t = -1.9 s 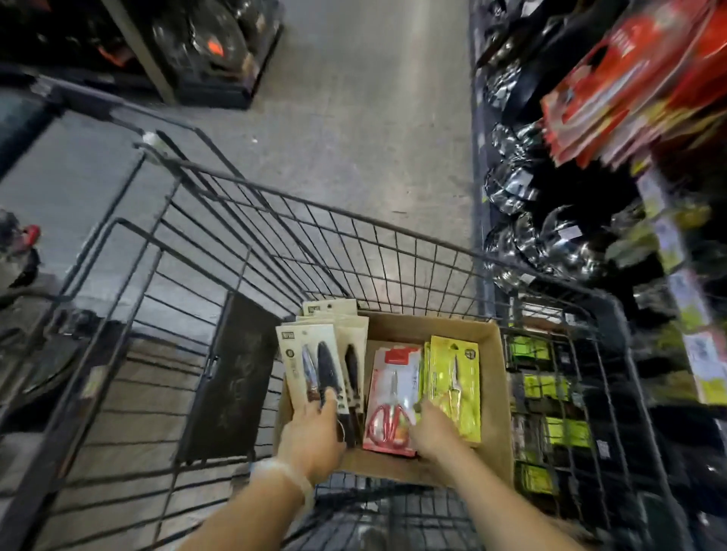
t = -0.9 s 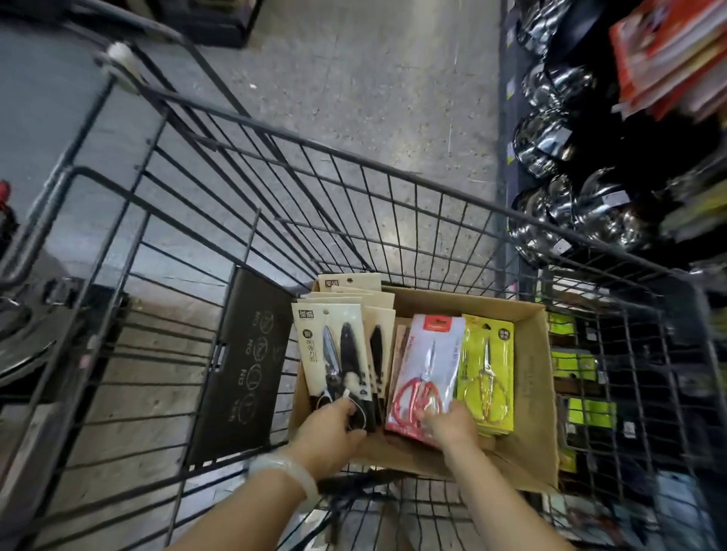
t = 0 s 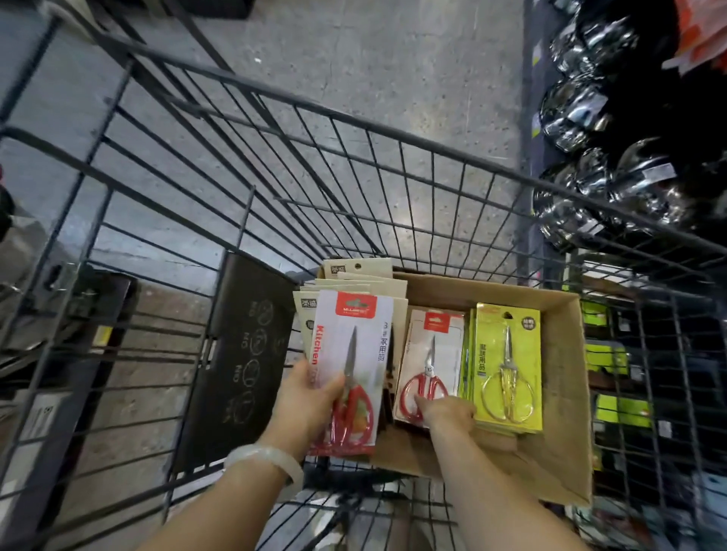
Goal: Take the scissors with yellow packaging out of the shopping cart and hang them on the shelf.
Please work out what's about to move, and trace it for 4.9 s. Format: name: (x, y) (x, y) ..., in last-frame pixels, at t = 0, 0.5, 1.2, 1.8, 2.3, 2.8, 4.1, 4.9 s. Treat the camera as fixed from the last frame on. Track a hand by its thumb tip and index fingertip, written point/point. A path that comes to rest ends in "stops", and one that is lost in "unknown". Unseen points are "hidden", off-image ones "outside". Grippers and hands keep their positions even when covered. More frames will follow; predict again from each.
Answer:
red kitchen scissors pack: (350, 373) (355, 376) outside hidden hidden hidden hidden hidden
red scissors on white card: (429, 366) (433, 352) outside hidden hidden hidden hidden hidden
left hand: (345, 370)/(337, 357) (355, 375)/(347, 363) outside unknown
right hand: (414, 395)/(458, 414) (430, 389)/(440, 371) outside unknown

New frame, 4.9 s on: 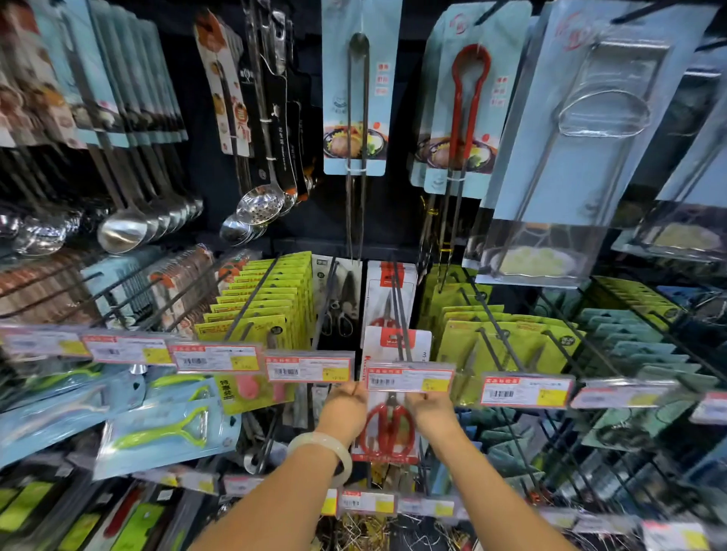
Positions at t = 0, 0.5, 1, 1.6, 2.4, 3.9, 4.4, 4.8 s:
red kitchen scissors pack: (392, 395) (393, 373) (390, 302) stops
left hand: (362, 390)/(375, 384) (353, 416)/(335, 411) outside/(121, 509) outside outside outside outside outside
right hand: (410, 397)/(401, 397) (429, 354)/(422, 352) (210, 532)/(213, 494) outside outside outside outside outside

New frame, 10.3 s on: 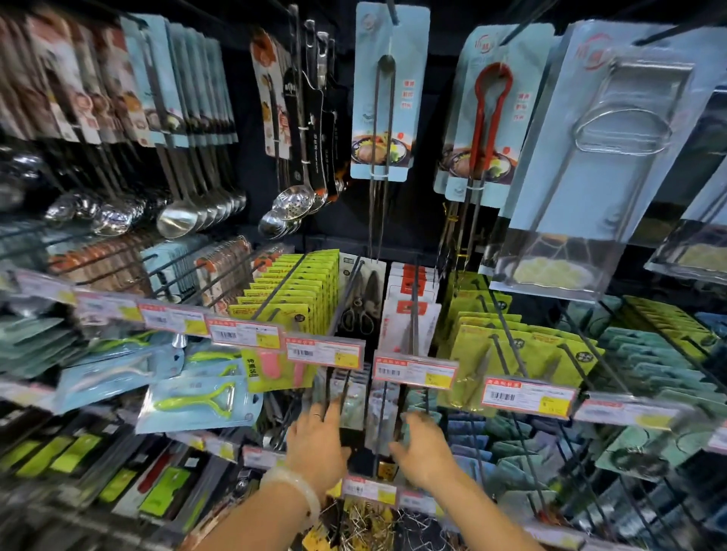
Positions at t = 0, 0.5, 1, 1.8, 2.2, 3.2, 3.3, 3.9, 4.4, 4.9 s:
scissors in yellow packaging: hidden outside outside outside outside outside outside outside outside (21, 473)
left hand: (349, 439)/(335, 393) (87, 546)/(75, 472) outside outside outside outside outside outside outside outside
right hand: (389, 438)/(401, 412) (151, 509)/(151, 454) outside outside outside outside outside outside outside (12, 502)/(126, 445)

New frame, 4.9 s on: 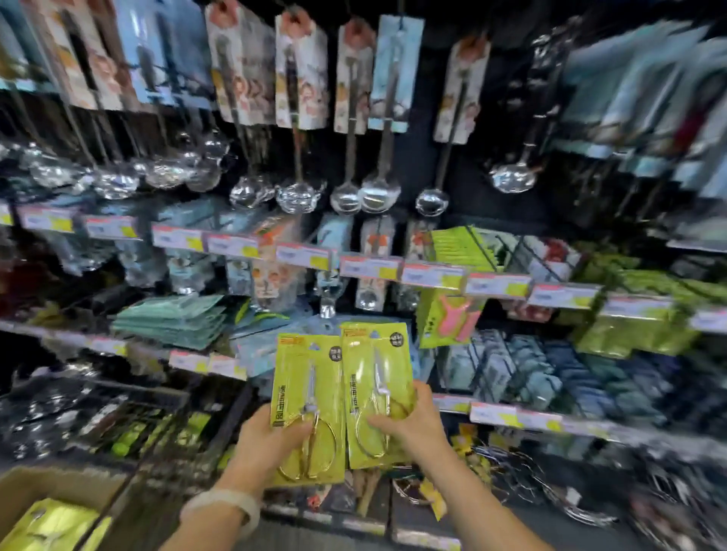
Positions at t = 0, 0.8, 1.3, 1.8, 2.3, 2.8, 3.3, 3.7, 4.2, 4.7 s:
scissors in yellow packaging: (309, 409) (688, 464) (644, 398) (658, 389) (687, 400) outside outside outside (716, 355) (697, 311)
scissors in yellow packaging: (379, 393) outside outside outside outside outside outside outside outside hidden
left hand: (311, 426)/(308, 413) outside/(702, 458) (661, 407)/(652, 399) (678, 398)/(662, 385) (710, 410)/(684, 399) outside/(726, 362) (726, 362)/(718, 364) outside (710, 355)/(696, 356) (613, 416)/(578, 377)
right hand: (362, 417)/(403, 378) outside outside (714, 364)/outside (714, 382)/(684, 382) outside outside outside outside (645, 404)/(626, 381)

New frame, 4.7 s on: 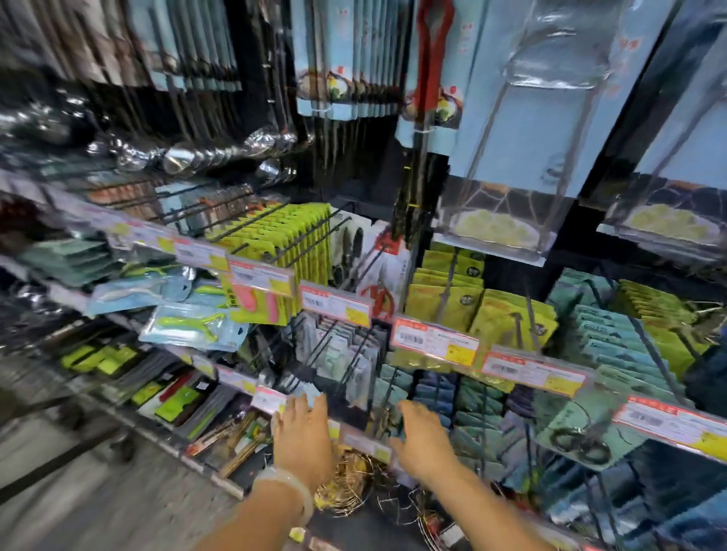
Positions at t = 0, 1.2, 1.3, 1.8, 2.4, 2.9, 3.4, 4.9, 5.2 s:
scissors in yellow packaging: hidden outside outside outside outside outside outside (34, 338) (154, 411)
scissors in yellow packaging: hidden hidden hidden hidden hidden hidden outside (91, 347) (206, 449)
left hand: (334, 432)/(319, 380) outside outside outside outside outside outside (27, 351)/(34, 341) (143, 432)/(149, 413)
right hand: (388, 431)/(397, 403) outside outside outside outside outside outside (64, 361)/(117, 344) (180, 468)/(223, 460)

